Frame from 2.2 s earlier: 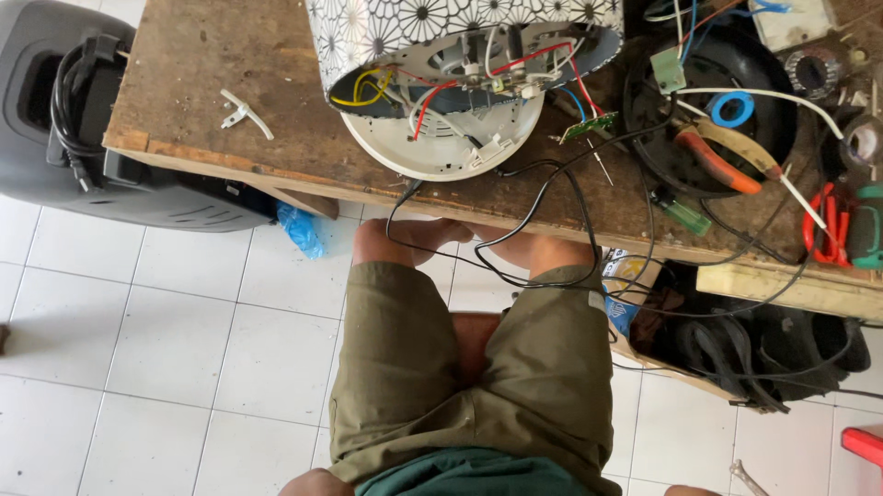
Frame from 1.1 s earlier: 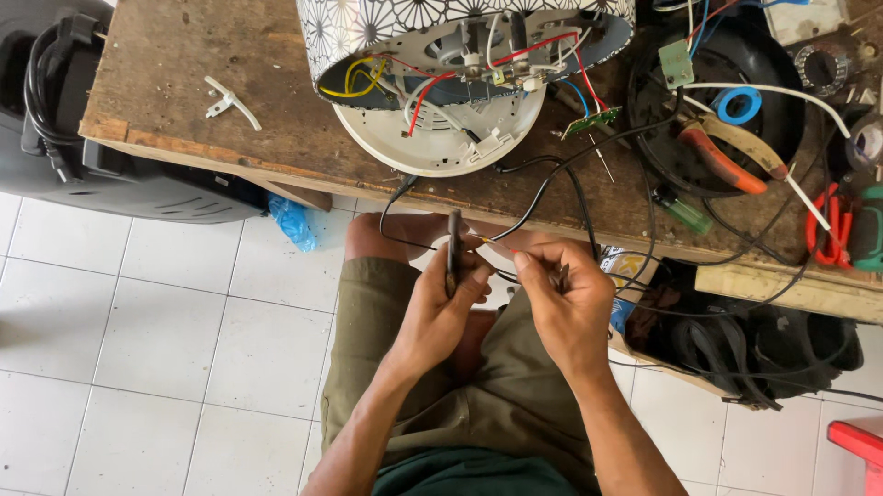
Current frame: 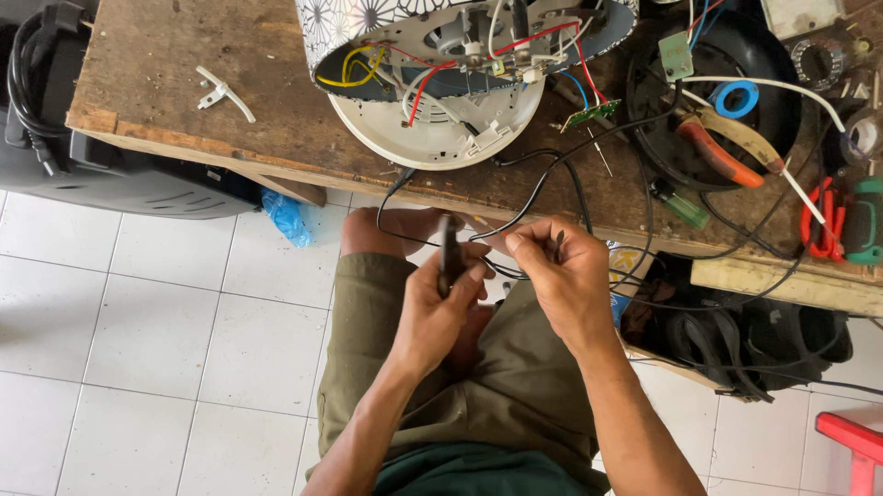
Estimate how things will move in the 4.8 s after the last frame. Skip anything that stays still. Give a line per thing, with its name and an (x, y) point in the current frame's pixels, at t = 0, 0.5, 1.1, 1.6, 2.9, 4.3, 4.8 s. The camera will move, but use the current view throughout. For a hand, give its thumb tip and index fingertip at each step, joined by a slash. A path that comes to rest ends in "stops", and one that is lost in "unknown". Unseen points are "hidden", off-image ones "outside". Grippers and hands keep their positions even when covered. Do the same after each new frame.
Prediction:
dark metal pliers: (448, 256) (429, 244) (424, 243) (466, 250) (475, 245) (477, 243) (479, 237)
short red wire: (497, 233) (491, 247) (481, 250) (491, 220) (491, 220) (490, 217) (499, 218)
metal tweezers: (557, 248) (546, 275) (520, 280) (541, 241) (532, 232) (527, 225) (530, 195)
left hand: (483, 266)/(489, 261) (478, 252)/(471, 235) (480, 248)/(466, 233) (486, 264)/(487, 244) (480, 257)/(486, 247) (488, 248)/(489, 256) (490, 233)/(480, 257)
right hand: (511, 237)/(510, 243) (505, 251)/(508, 249) (482, 265)/(488, 259) (508, 222)/(506, 221) (493, 222)/(490, 222) (497, 217)/(494, 213) (532, 197)/(522, 172)

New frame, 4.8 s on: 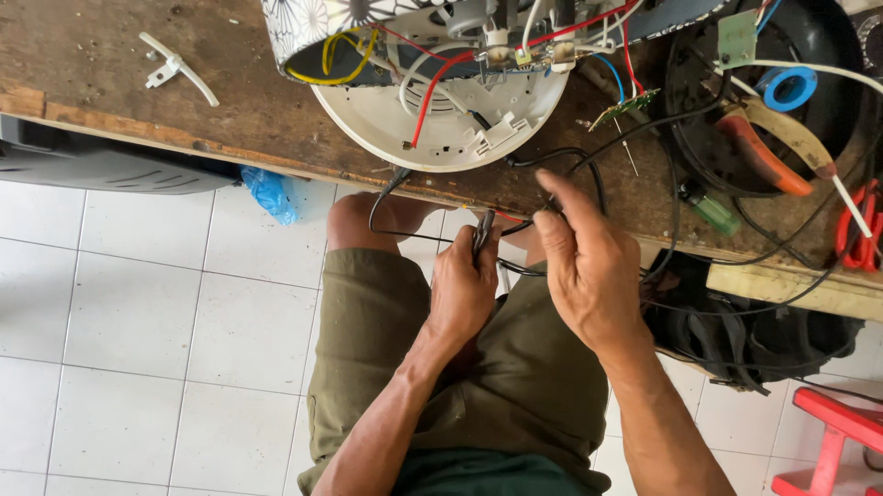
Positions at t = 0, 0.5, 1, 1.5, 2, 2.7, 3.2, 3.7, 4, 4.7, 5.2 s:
short red wire: (505, 216) (501, 217) (503, 216) (496, 214) (496, 203) (486, 200) (493, 209) stops
metal tweezers: (548, 207) (508, 217) (506, 214) hidden hidden (494, 217) (513, 222) stops
left hand: (494, 233)/(482, 258) (493, 236)/(478, 258) (497, 237)/(481, 261) (486, 249)/(477, 259) (491, 240)/(480, 263) (489, 245)/(488, 265) (488, 249)/(489, 255) stops
right hand: (550, 210)/(538, 178) (517, 227)/(512, 220) (528, 226)/(515, 220) (535, 244)/(507, 217) (525, 228)/(514, 221) (509, 220)/(493, 201) (503, 212)/(505, 214) (504, 212)/(501, 211) (505, 214)/(497, 210) (506, 210)/(501, 213) (505, 210)/(501, 216)

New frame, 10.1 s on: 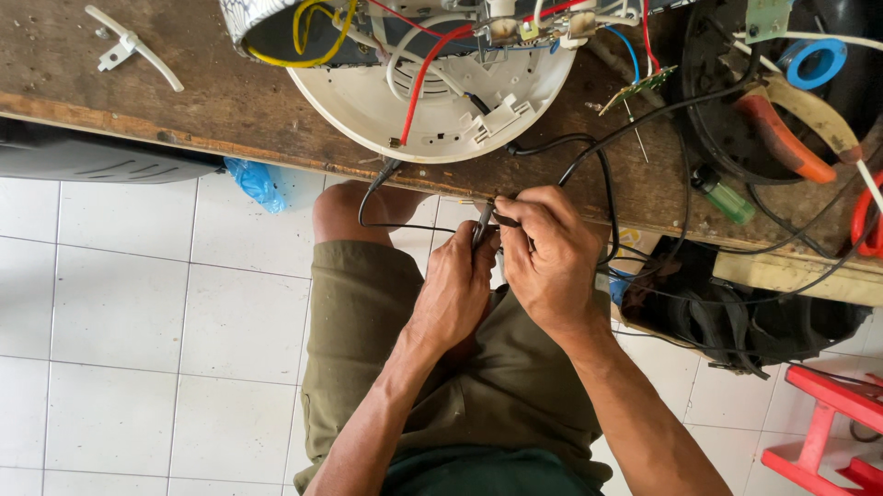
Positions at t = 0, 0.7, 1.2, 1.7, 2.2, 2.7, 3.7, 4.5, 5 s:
dark metal pliers: (481, 227) (482, 229) (482, 230) (482, 228) (479, 239) (481, 230) (476, 242) (464, 239) (395, 243)
short red wire: (493, 200) (493, 201) (507, 209) (496, 204) (498, 205) (500, 205) (469, 187) (489, 198) (499, 245)
metal tweezers: (508, 220) (510, 222) hidden hidden hidden hidden hidden (511, 215) (591, 244)
left hand: (493, 240)/(489, 250) (494, 240)/(490, 255) (500, 229)/(484, 251) (498, 229)/(479, 248) (492, 243)/(483, 260) (496, 230)/(487, 253) (485, 242)/(481, 257) (485, 243)/(484, 258) (456, 238)/(454, 241)
right hand: (506, 200)/(498, 205) (505, 203)/(500, 206) (532, 217)/(517, 203) (529, 223)/(506, 203) (522, 229)/(518, 215) (526, 209)/(526, 216) (520, 228)/(517, 203) (509, 208)/(508, 204) (578, 234)/(574, 216)

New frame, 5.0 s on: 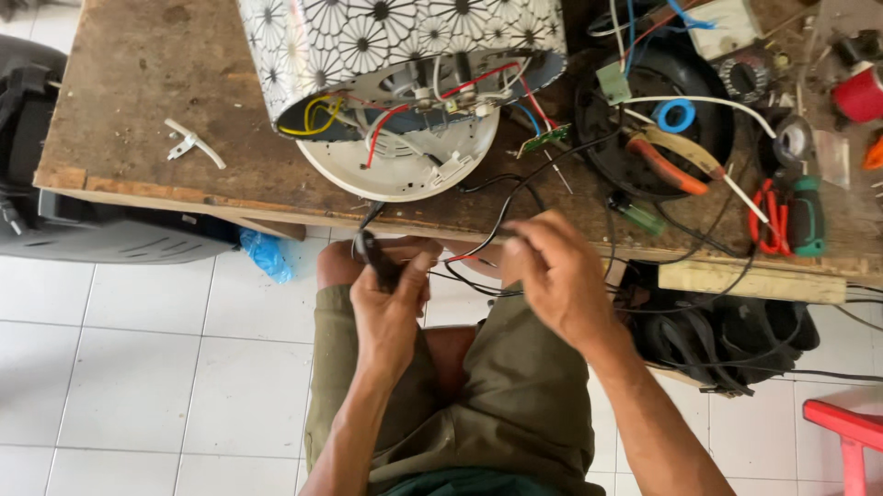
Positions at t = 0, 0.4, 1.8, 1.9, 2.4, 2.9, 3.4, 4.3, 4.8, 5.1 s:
dark metal pliers: (379, 262) (379, 256) (402, 272) (402, 269) (415, 267) (430, 273) (428, 275) (438, 283) (430, 275) (425, 275)
short red wire: (459, 258) (462, 257) (462, 277) (463, 278) (505, 273) (514, 263) (511, 253) (509, 255) (496, 254) (493, 251)
metal tweezers: (510, 234) (542, 165) (547, 179) stops
left hand: (425, 253)/(426, 258) (428, 246)/(432, 257) (452, 259)/(452, 269) (452, 255)/(455, 270) (468, 263)/(472, 273) (482, 276)/(480, 276) (484, 271)/(486, 277) (483, 278)/(482, 279) stops
right hand: (514, 240)/(509, 228) (545, 193)/(540, 172) (469, 275)/(466, 278) (471, 274)/(466, 278) (486, 274)/(483, 268) (491, 267)/(493, 246) (492, 269)/(493, 273) (493, 270)/(496, 279) (488, 269)/(484, 274) (485, 268)/(481, 272)

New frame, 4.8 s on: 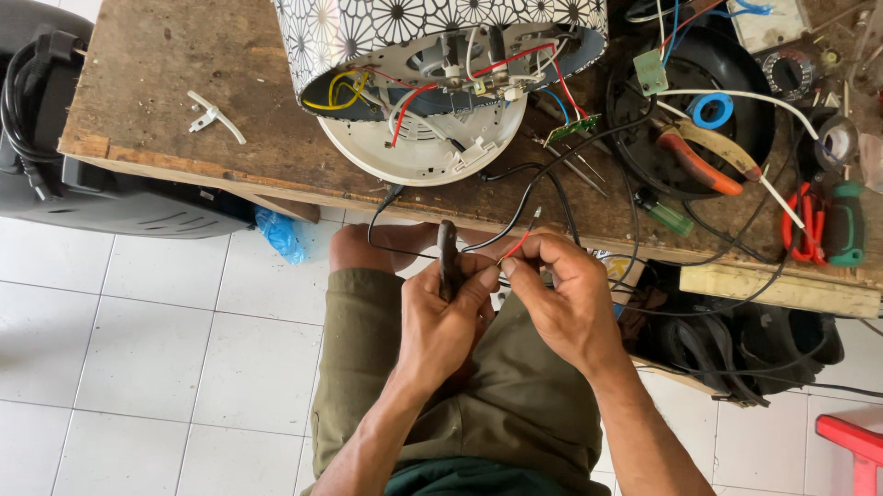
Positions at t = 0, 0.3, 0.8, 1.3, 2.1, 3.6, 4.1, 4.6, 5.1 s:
dark metal pliers: (447, 260) (443, 261) (436, 256) (427, 250) (425, 225) (443, 225) (449, 235) (456, 235) (461, 232)
short red wire: (517, 242) (514, 240) (510, 233) (493, 228) (479, 210) (495, 207) (499, 207) stops
metal tweezers: (578, 168) (578, 168) (578, 168) (578, 168) (561, 156) (499, 219) (493, 219) stops
left hand: (495, 267)/(496, 276) (496, 263)/(495, 272) (490, 258)/(489, 264) (475, 251)/(472, 250) (462, 219)/(458, 226) (481, 221)/(478, 228) (479, 225)/(479, 234) (478, 227)/(483, 237) (478, 230)/(484, 245)
right hand: (508, 258)/(503, 263) (505, 256)/(501, 261) (510, 258)/(504, 252) (542, 242)/(534, 231) (577, 178)/(585, 176) (543, 245)/(498, 216) (527, 234)/(496, 215) (536, 240)/(502, 222) (533, 239)/(499, 220)

